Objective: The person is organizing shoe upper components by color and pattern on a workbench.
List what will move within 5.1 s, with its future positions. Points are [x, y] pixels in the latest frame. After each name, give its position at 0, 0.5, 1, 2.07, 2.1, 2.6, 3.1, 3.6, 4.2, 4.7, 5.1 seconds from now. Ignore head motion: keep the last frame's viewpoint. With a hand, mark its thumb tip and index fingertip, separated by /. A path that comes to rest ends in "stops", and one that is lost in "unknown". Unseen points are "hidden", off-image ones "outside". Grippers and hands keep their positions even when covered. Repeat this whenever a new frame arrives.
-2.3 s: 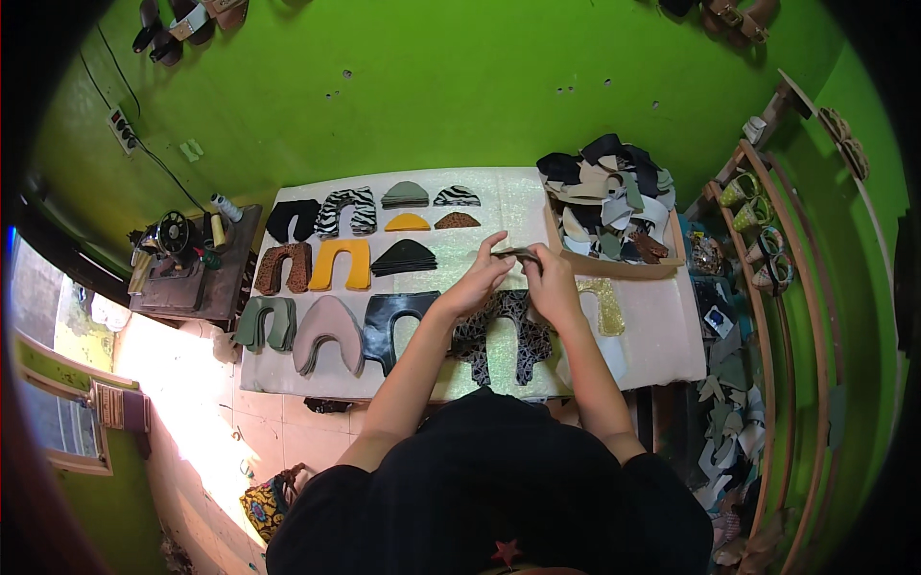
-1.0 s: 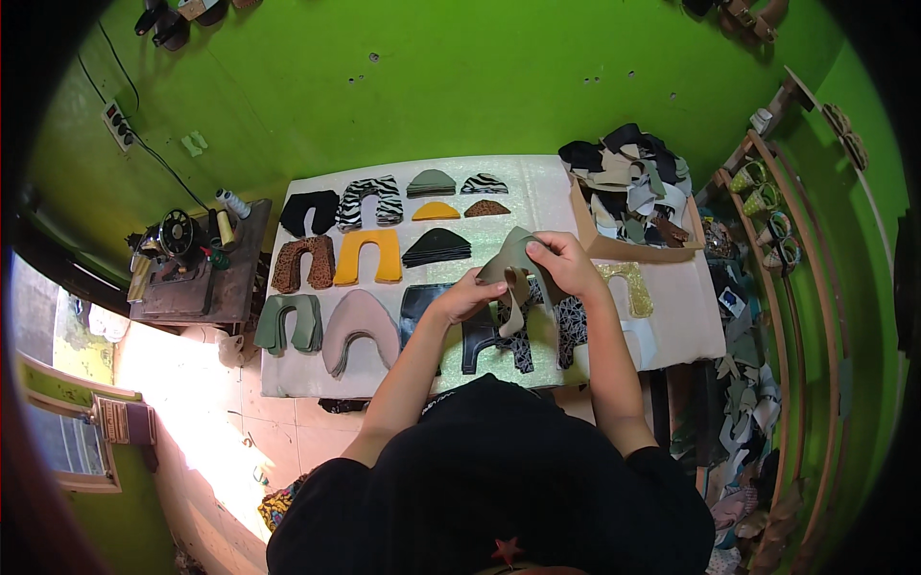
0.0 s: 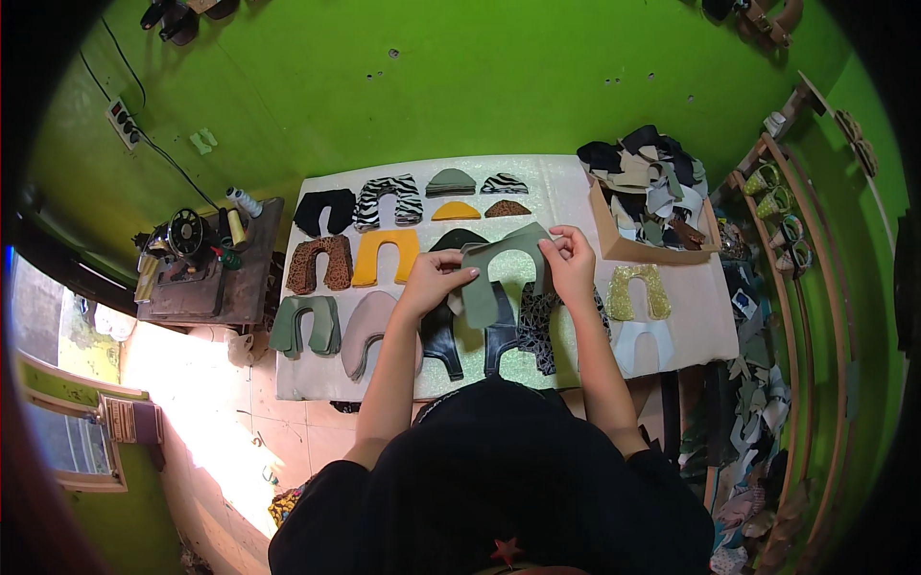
green U-shaped shoe uppers: [501, 250] [505, 236] [499, 228] [492, 256] [492, 256] [469, 279] [424, 298] [401, 307] [352, 309] [295, 310] [303, 314]
left hand: [474, 270]/[475, 266] [495, 299]/[491, 259] [505, 276]/[495, 251] [466, 293]/[477, 272] [465, 295]/[477, 273] [447, 285]/[456, 287] [408, 286]/[428, 269] [396, 298]/[414, 271] [344, 331]/[349, 321] [283, 309]/[286, 308] [281, 316]/[278, 309]
right hand: [542, 242]/[550, 238] [524, 231]/[527, 220] [515, 221]/[518, 206] [520, 243]/[520, 231] [519, 245]/[519, 234] [501, 259]/[513, 268] [463, 281]/[459, 283] [435, 295]/[423, 294] [376, 285]/[372, 273] [323, 310]/[330, 307] [331, 321]/[338, 319]

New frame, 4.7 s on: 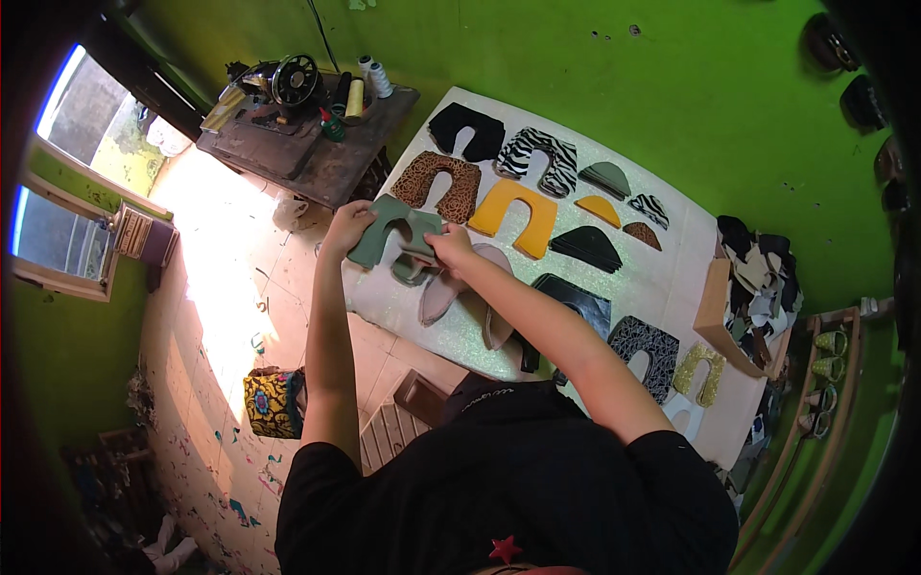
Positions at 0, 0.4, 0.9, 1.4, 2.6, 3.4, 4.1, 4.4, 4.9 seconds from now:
green U-shaped shoe upper with beige backing: hidden hidden hidden hidden hidden [769, 299] [745, 313] [731, 326] [734, 310]
left hand: [375, 212]/[379, 212] [368, 216]/[367, 207] [387, 239]/[381, 211] [388, 241]/[393, 209] [679, 335]/[692, 309] [710, 350]/[717, 326] [740, 294]/[741, 308] [735, 305]/[732, 295] [730, 293]/[732, 299]
right hand: [420, 234]/[428, 233] [420, 246]/[427, 246] [421, 246]/[433, 228] [423, 271]/[418, 240] [691, 348]/[694, 340] [763, 302]/[776, 295] [756, 335]/[757, 328] [760, 318]/[757, 312] [757, 293]/[760, 289]

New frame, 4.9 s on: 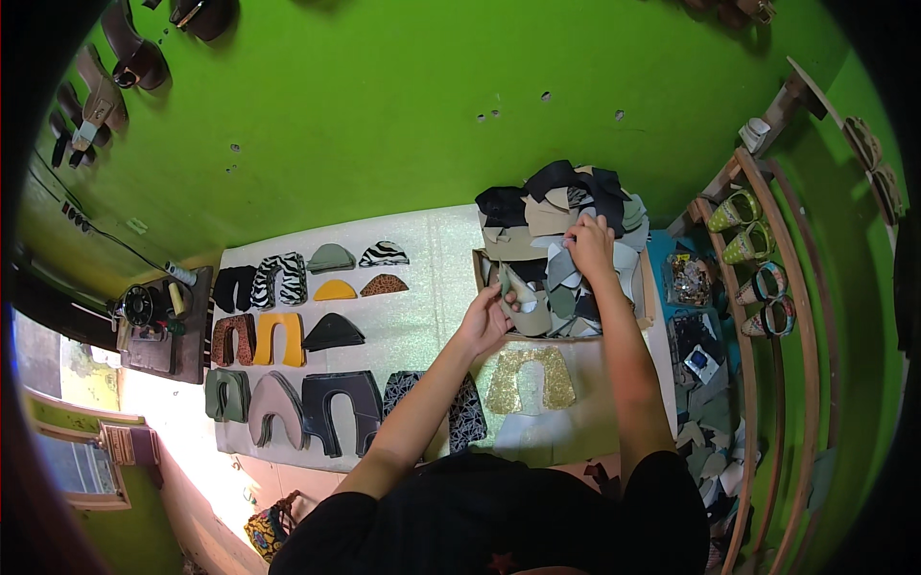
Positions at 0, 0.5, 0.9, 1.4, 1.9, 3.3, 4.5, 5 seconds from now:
green U-shaped shoe upper with beige backing: [518, 296] [519, 299] [515, 298] [513, 299] [514, 297] [487, 310] [427, 370] [381, 373]
green U-shaped shoe upper: hidden hidden hidden [572, 209] [598, 169] [538, 258] [417, 349] [372, 363]
left hand: [497, 284]/[507, 287] [493, 286]/[507, 286] [492, 287]/[504, 288] [494, 290]/[508, 289] [499, 291]/[509, 288] [462, 295]/[504, 282] [329, 361]/[417, 320] [374, 378]/[392, 337]
right hand: [569, 245]/[570, 238] [585, 260]/[589, 257] [569, 237]/[573, 234] [579, 206]/[579, 205] [619, 161]/[621, 159] [526, 253]/[520, 217] [448, 352]/[457, 327] [395, 370]/[409, 358]

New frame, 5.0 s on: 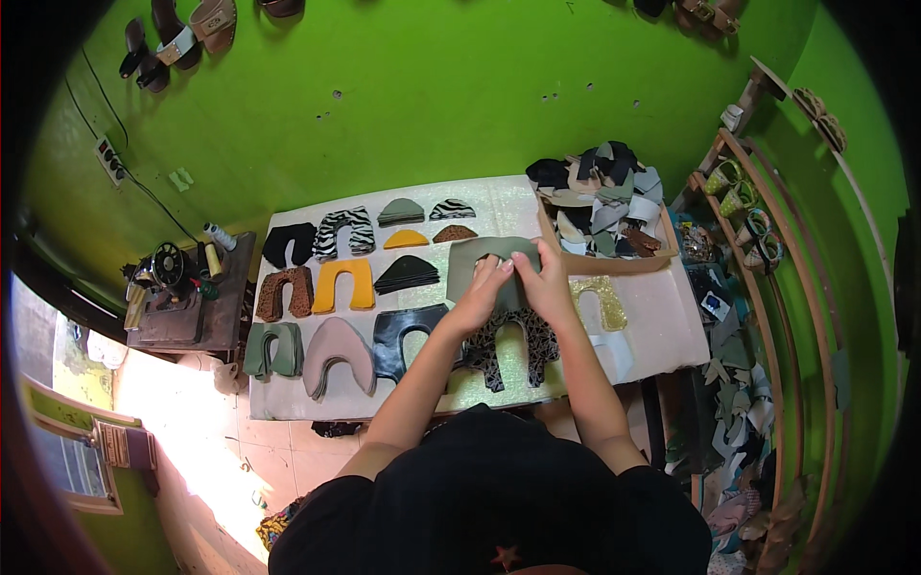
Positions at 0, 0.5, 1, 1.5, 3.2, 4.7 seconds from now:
green U-shaped shoe upper with beige backing: [497, 264] [487, 298] [450, 306] [437, 305] [293, 334] [284, 341]
green U-shaped shoe upper: [489, 256] [487, 290] [450, 302] [438, 303] [295, 331] [283, 339]
left hand: [499, 260]/[500, 241] [480, 318]/[480, 277] [447, 325]/[432, 315] [431, 308]/[429, 312] [278, 340]/[280, 336] [277, 357]/[276, 332]
right hand: [516, 253]/[522, 249] [478, 284]/[489, 277] [456, 305]/[466, 307] [432, 297]/[454, 296] [320, 323]/[324, 324] [304, 368]/[302, 350]

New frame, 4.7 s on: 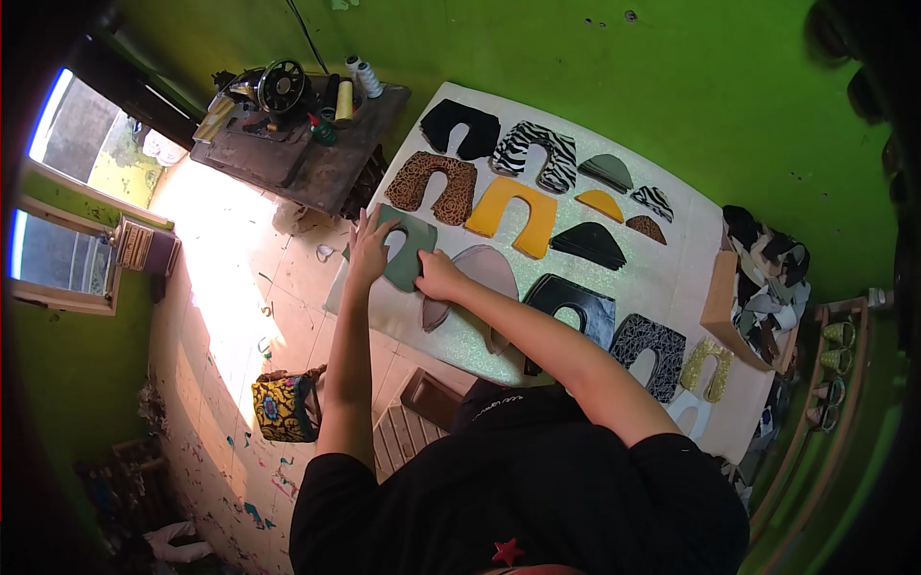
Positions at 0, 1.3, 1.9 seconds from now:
left hand: [385, 249]/[398, 221] [638, 356]/[651, 338] [708, 349]/[724, 328]
right hand: [416, 278]/[421, 254] [652, 352]/[652, 345] [729, 354]/[731, 349]

